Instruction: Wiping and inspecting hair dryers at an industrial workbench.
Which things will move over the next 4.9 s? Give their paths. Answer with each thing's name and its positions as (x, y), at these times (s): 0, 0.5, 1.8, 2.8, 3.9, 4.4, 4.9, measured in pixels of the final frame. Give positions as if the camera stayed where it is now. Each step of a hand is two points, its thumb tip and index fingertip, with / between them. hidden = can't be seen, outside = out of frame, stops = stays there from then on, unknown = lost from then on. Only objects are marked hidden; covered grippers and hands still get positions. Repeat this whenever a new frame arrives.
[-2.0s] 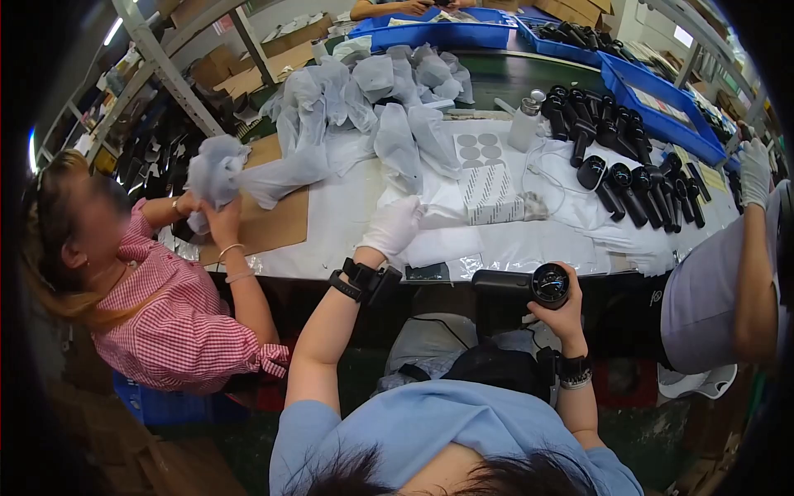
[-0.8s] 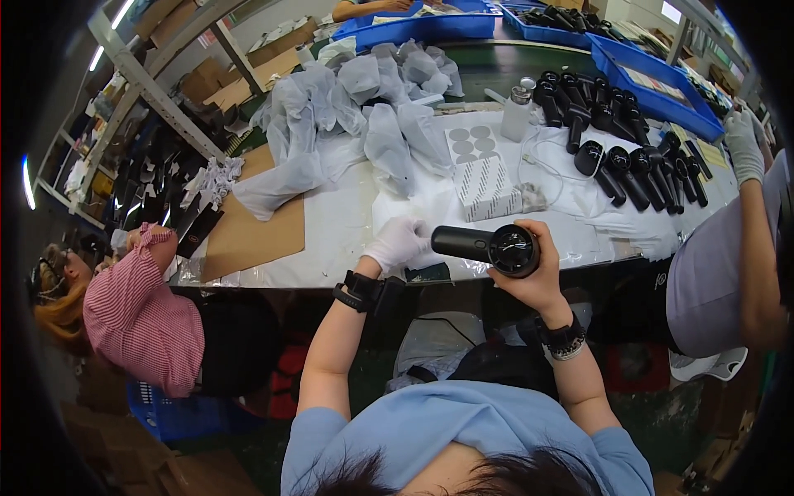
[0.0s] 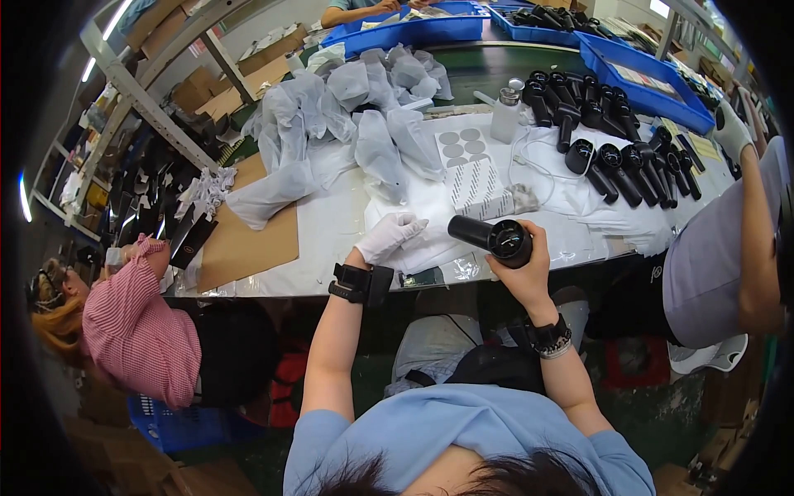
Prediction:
black hair dryer: (494, 238) (475, 249) (442, 284) (413, 283) (433, 208) (333, 219) (255, 210)
translucent white plastic bag: (422, 242) (419, 243) (393, 219) (381, 262) (430, 187) (334, 216) (255, 208)
grey wiping cloth: hidden hidden hidden hidden (430, 265) (523, 249) hidden
left hand: (425, 225)/(417, 237) (424, 238)/(418, 240) (447, 253)/(434, 249) (403, 252)/(401, 260) (431, 261)/(430, 227) (350, 255)/(342, 235) (261, 237)/(247, 236)
right hand: (492, 255)/(518, 224) (476, 267)/(498, 232) (445, 286)/(445, 250) (436, 295)/(438, 239) (436, 209)/(441, 215) (531, 202)/(524, 199) (614, 174)/(621, 162)

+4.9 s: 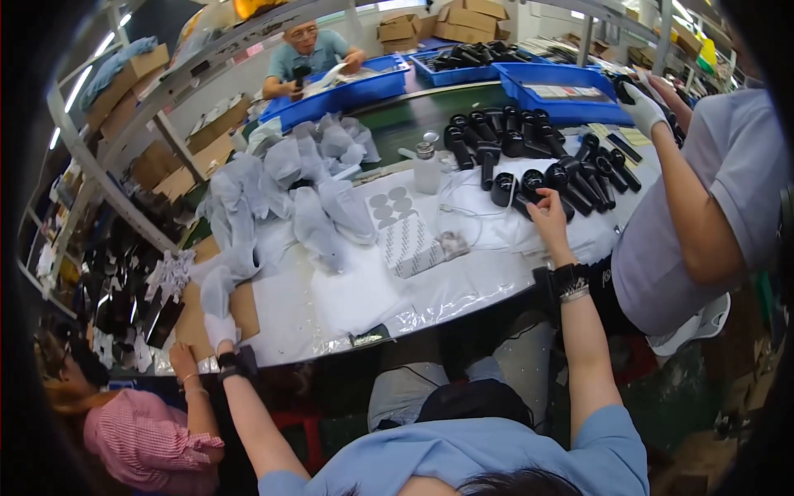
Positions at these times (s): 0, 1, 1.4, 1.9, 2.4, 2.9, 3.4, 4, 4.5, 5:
black hair dryer: (220, 291) (215, 308) (215, 308) (215, 308) (215, 308) hidden hidden hidden hidden hidden
translucent white plastic bag: (220, 289) (208, 322) stops
black hair dryer: (512, 196) (520, 222) (523, 238) (495, 250) (524, 277) (438, 279) (417, 303) (410, 274) (410, 284) (397, 290)
grey wiping cloth: hidden hidden hidden hidden hidden (462, 331) (462, 325) (425, 340) (458, 309) (397, 337)
left hand: (229, 314)/(217, 313) (322, 306)/(303, 281) (365, 315)/(351, 287) (472, 327)/(475, 309) (472, 286)/(477, 271) (455, 295)/(459, 283) (376, 305)/(438, 314) (367, 275)/(421, 280) (378, 286)/(432, 300) (372, 293)/(408, 303)
right hand: (531, 209)/(538, 194) (550, 236)/(545, 214) (553, 252)/(547, 230) (528, 266)/(521, 243) (548, 299)/(551, 274) (462, 330)/(466, 289) (468, 330)/(475, 294) (426, 360)/(404, 360) (468, 302)/(467, 295) (399, 346)/(391, 345)

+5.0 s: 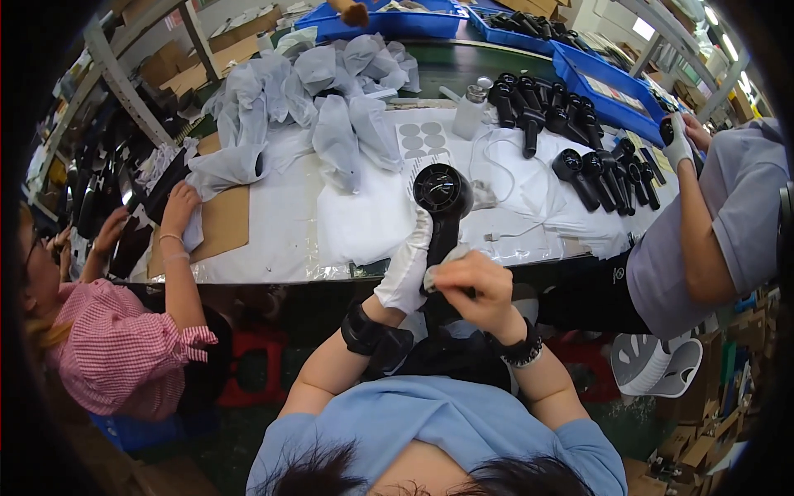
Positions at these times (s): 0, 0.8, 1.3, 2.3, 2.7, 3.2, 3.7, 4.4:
black hair dryer: (443, 213) (423, 208) (434, 228) (454, 247) (463, 264) (471, 260) (436, 280) (456, 286)
grey wiping cloth: (444, 269) (457, 296) (503, 264) (482, 235) (495, 249) (506, 254) hidden hidden
left hand: (416, 210)/(452, 232) (416, 213)/(446, 219) (407, 214)/(458, 247) (460, 309)/(460, 279) (463, 321)/(464, 294) (468, 297)/(461, 291) (441, 319)/(440, 303) (446, 317)/(444, 301)
right hand: (441, 281)/(438, 277) (467, 291)/(466, 285) (525, 245)/(527, 230) (475, 205)/(441, 210) (476, 224)/(428, 239) (507, 233)/(469, 216) (441, 283)/(438, 249) (513, 278)/(454, 237)

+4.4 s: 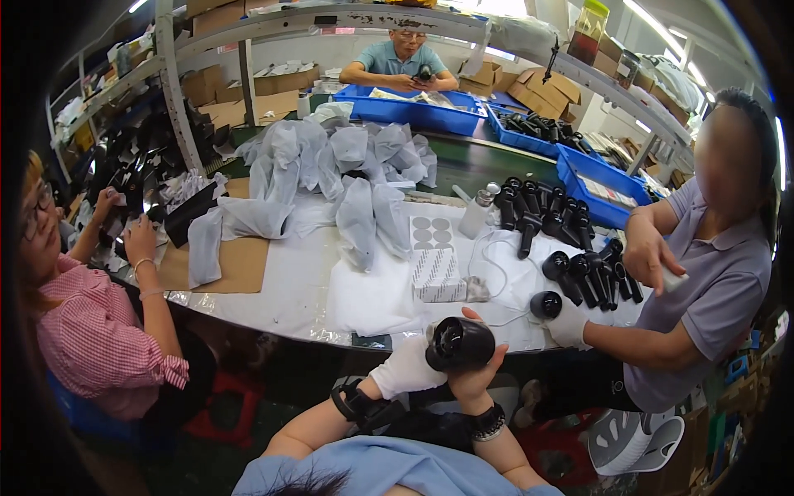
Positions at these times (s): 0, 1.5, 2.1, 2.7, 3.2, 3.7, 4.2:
black hair dryer: (458, 346) (446, 310) (435, 314) (439, 297) (416, 287) (425, 288) (414, 291)
grey wiping cloth: hidden (494, 311) (455, 298) (427, 334) (466, 338) (436, 295) (442, 332)
left hand: (446, 370)/(446, 358) (448, 351)/(455, 328) (441, 348)/(449, 328) (406, 289)/(439, 304) (396, 272)/(431, 290) (410, 285)/(437, 283) (379, 278)/(443, 281)
right hand: (502, 341)/(460, 310) (470, 351)/(476, 303) (448, 312)/(444, 290) (422, 375)/(410, 357) (502, 338)/(468, 326) (424, 327)/(424, 301) (447, 366)/(437, 345)

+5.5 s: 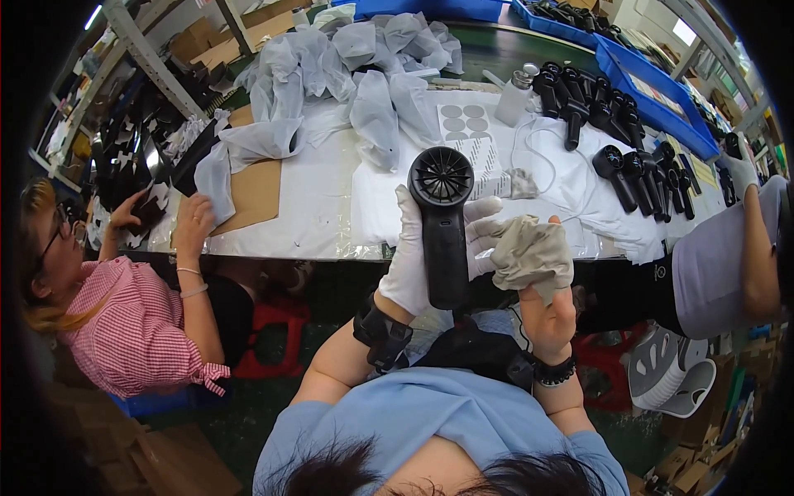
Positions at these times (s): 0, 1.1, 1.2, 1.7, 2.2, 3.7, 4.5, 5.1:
black hair dryer: (443, 213) (461, 227) (478, 227) (508, 228) (504, 230) (454, 222) (473, 197) (463, 202)
grey wiping cloth: (531, 255) (491, 275) (500, 272) (515, 266) (504, 282) (474, 304) (481, 279) (484, 297)
left hand: (392, 192)/(494, 205) (475, 256)/(486, 226) (490, 263)/(491, 230) (490, 257)/(490, 195) (517, 245)/(517, 192) (409, 185)/(464, 156) (439, 190)/(500, 208) (427, 194)/(496, 210)
right hand: (559, 293)/(551, 223) (468, 273)/(473, 240) (479, 270)/(475, 238) (496, 256)/(479, 231) (492, 264)/(469, 256) (457, 319)/(446, 285) (459, 294)/(451, 261) (455, 316)/(451, 257)

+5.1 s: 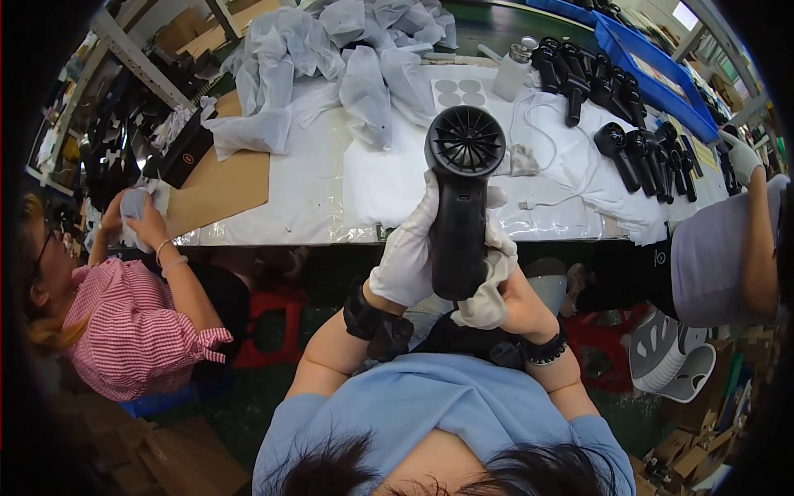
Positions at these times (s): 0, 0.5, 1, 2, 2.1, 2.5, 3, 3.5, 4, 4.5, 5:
black hair dryer: (462, 186) (471, 198) (492, 211) (489, 198) (488, 202) (468, 200) (441, 189) (445, 203) (451, 211) (449, 206) (467, 200)
grey wiping cloth: (486, 293) (490, 246) (468, 289) (477, 267) (475, 273) (476, 277) (498, 261) (517, 245) (458, 208) (430, 321) (534, 235)
left hand: (419, 178)/(499, 195) (435, 185)/(486, 196) (454, 191)/(500, 212) (460, 198)/(480, 190) (462, 187)/(489, 191) (430, 172)/(483, 195) (392, 166)/(456, 181) (387, 165)/(468, 181) (403, 188)/(455, 183) (404, 177)/(465, 192) (474, 256)/(423, 169)
right hand: (454, 315)/(448, 248) (454, 249)/(451, 225) (440, 302)/(444, 238) (451, 269)/(453, 241) (450, 288)/(448, 220) (459, 300)/(456, 258) (493, 266)/(496, 245) (521, 254)/(517, 220) (479, 241)/(454, 215) (458, 330)/(435, 328) (532, 245)/(542, 218)

